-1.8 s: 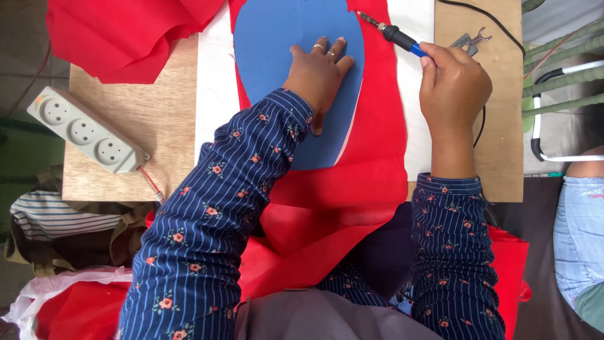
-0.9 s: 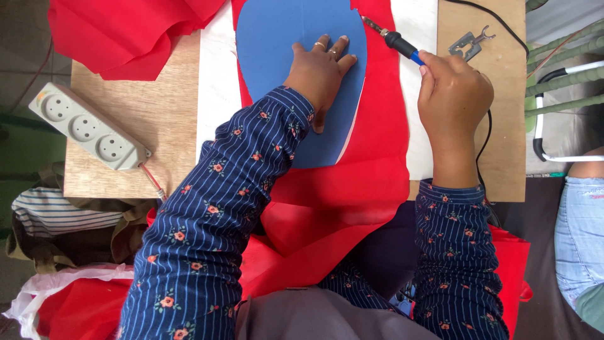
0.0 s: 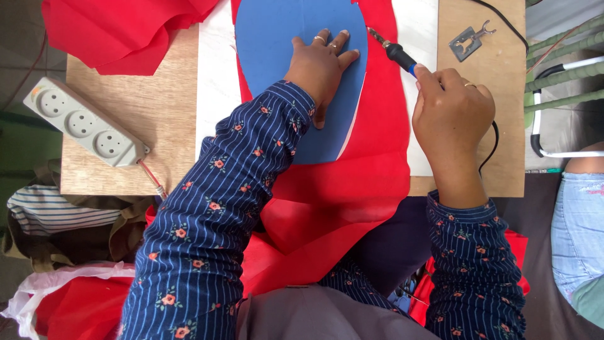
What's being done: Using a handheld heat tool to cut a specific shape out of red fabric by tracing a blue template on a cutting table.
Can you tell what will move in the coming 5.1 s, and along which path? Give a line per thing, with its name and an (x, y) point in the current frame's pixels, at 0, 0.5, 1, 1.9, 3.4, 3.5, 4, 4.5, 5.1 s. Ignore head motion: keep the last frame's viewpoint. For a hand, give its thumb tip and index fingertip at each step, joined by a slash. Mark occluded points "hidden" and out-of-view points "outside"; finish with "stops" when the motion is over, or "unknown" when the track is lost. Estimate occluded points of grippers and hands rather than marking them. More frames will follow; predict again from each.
blue and black soldering iron: (407, 62) (402, 73) (394, 88) (383, 112) (416, 75) (404, 94) (383, 125) (378, 129) (379, 112)
right hand: (423, 78)/(421, 64) (420, 90)/(416, 76) (418, 105)/(408, 88) (408, 128)/(399, 116) (425, 68)/(439, 68) (418, 98)/(429, 100) (388, 140)/(389, 136) (385, 149)/(384, 139) (384, 126)/(384, 120)

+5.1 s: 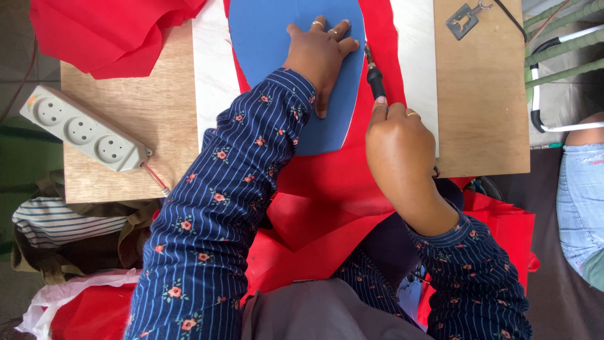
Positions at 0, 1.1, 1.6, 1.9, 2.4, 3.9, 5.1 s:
blue and black soldering iron: (378, 91) (479, 51) (474, 57) stops
large red fabric sheet: (326, 191) (326, 191) (326, 191) (337, 185) (330, 169) (322, 174) (282, 160)
left hand: (324, 114)/(359, 41) (318, 117)/(357, 41) (323, 116)/(362, 41) (322, 116)/(359, 41) (316, 119)/(355, 42) (314, 122)/(335, 22) (322, 123)/(345, 22)
right hand: (384, 110)/(384, 103) (479, 71)/(477, 63) (441, 49)/(443, 44) outside outside outside outside

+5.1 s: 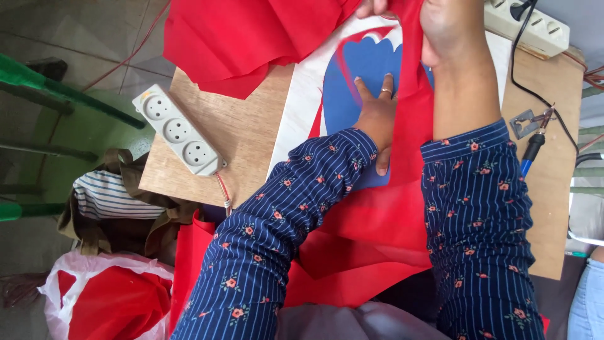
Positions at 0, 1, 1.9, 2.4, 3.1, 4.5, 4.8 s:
blue scalloped petal template: (354, 101) (354, 101) (354, 101) (354, 101) (354, 101) (333, 263) (337, 283)
large red fabric sheet: (373, 219) (371, 249) (337, 267) (328, 257) (333, 282) outside outside
left hand: (381, 178)/(424, 97) (378, 170)/(421, 118) (382, 167)/(384, 166) (314, 173)/(304, 174) (309, 289)/(318, 272) (337, 249)/(324, 250) (327, 253)/(313, 251)
right hand: outside/(378, 6) (402, 226)/(405, 209) (365, 119)/(359, 86) (347, 124)/(347, 93) (341, 136)/(351, 108) (344, 299)/(349, 265) (376, 282)/(368, 265)

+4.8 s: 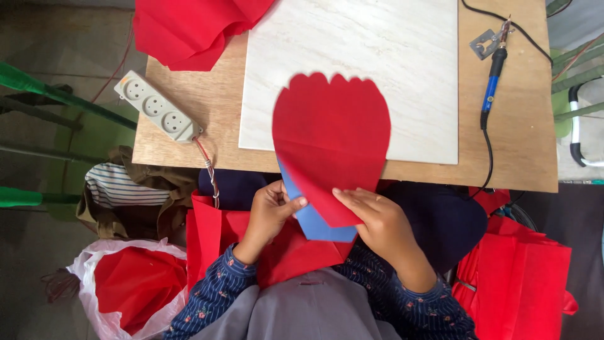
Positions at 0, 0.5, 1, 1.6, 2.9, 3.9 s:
blue scalloped petal template: (316, 222) (282, 196) (320, 78) (336, 29) stops
large red fabric sheet: (297, 255) (297, 255) (297, 255) (297, 255) (297, 255) (304, 237)
red scalloped fabric petal: (332, 142) (515, 96) (491, 107) (273, 115) (192, 32) (192, 32)
left hand: (306, 200)/(294, 201) (237, 216)/(234, 211) (302, 131)/(275, 92) (247, 122)/(254, 111) (268, 135)/(263, 125) (269, 298)/(263, 293)
right hand: (348, 211)/(335, 194) (542, 115)/(562, 119) (509, 129)/(517, 94) (332, 241)/(313, 207) (338, 166)/(337, 139) (347, 235)/(345, 185)

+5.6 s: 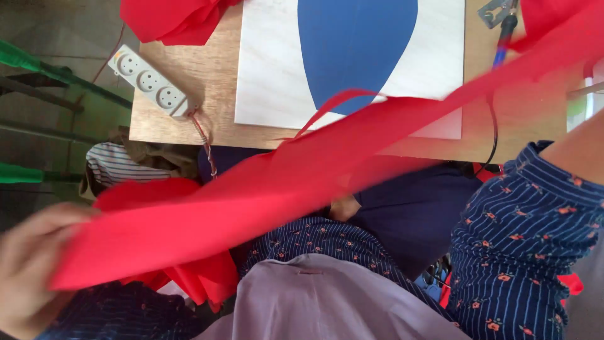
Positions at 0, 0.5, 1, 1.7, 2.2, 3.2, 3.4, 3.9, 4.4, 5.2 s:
blue scalloped petal template: (354, 36) (354, 36) (354, 36) (354, 36) (354, 36) (354, 36) (352, 20) outside outside (358, 97)
large red fabric sheet: (283, 184) (341, 169) (358, 168) (294, 174) (287, 158) (299, 162) (301, 163) (305, 169) (324, 141) (271, 141)
left hand: (100, 202)/(113, 193) (345, 184)/(328, 83) (333, 181)/(373, 163) (264, 140)/(249, 159) (258, 118)/(247, 137) (282, 88)/(292, 78) (308, 113)/(303, 91) (320, 133)/(317, 89) (350, 43)/(363, 12) (367, 240)/(370, 246)

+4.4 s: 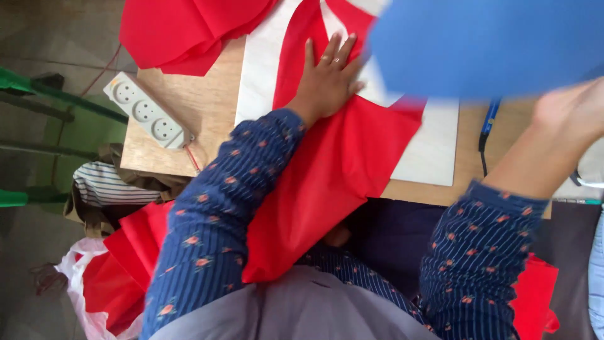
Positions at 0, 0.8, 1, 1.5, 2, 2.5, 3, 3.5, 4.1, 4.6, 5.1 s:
blue scalloped petal template: (486, 42) (355, 147) (352, 152) (349, 146) (349, 198) (348, 196) (406, 232) (502, 130) (331, 151) (363, 124) (370, 84)
large red fabric sheet: (321, 170) (269, 187) (269, 187) (269, 187) (324, 151) (325, 150) (318, 169) (325, 160) (274, 219) (300, 219) (322, 188)
left hand: (352, 82)/(367, 53) outside outside/(329, 339) (377, 295)/(354, 290) (351, 55)/(358, 21) (353, 62)/(362, 53) (368, 136)/(388, 108) (346, 88)/(357, 71) (295, 94)/(308, 72) (320, 86)/(325, 53) (313, 49)/(314, 16)
right hand: outside (410, 120)/(417, 104) (407, 126)/(413, 112) (405, 129)/(413, 113) (386, 174)/(377, 166) (376, 176)/(371, 175) (462, 221)/(464, 210) (535, 233)/(541, 212) (417, 121)/(430, 108) (455, 62)/(452, 63) (427, 52)/(435, 40)

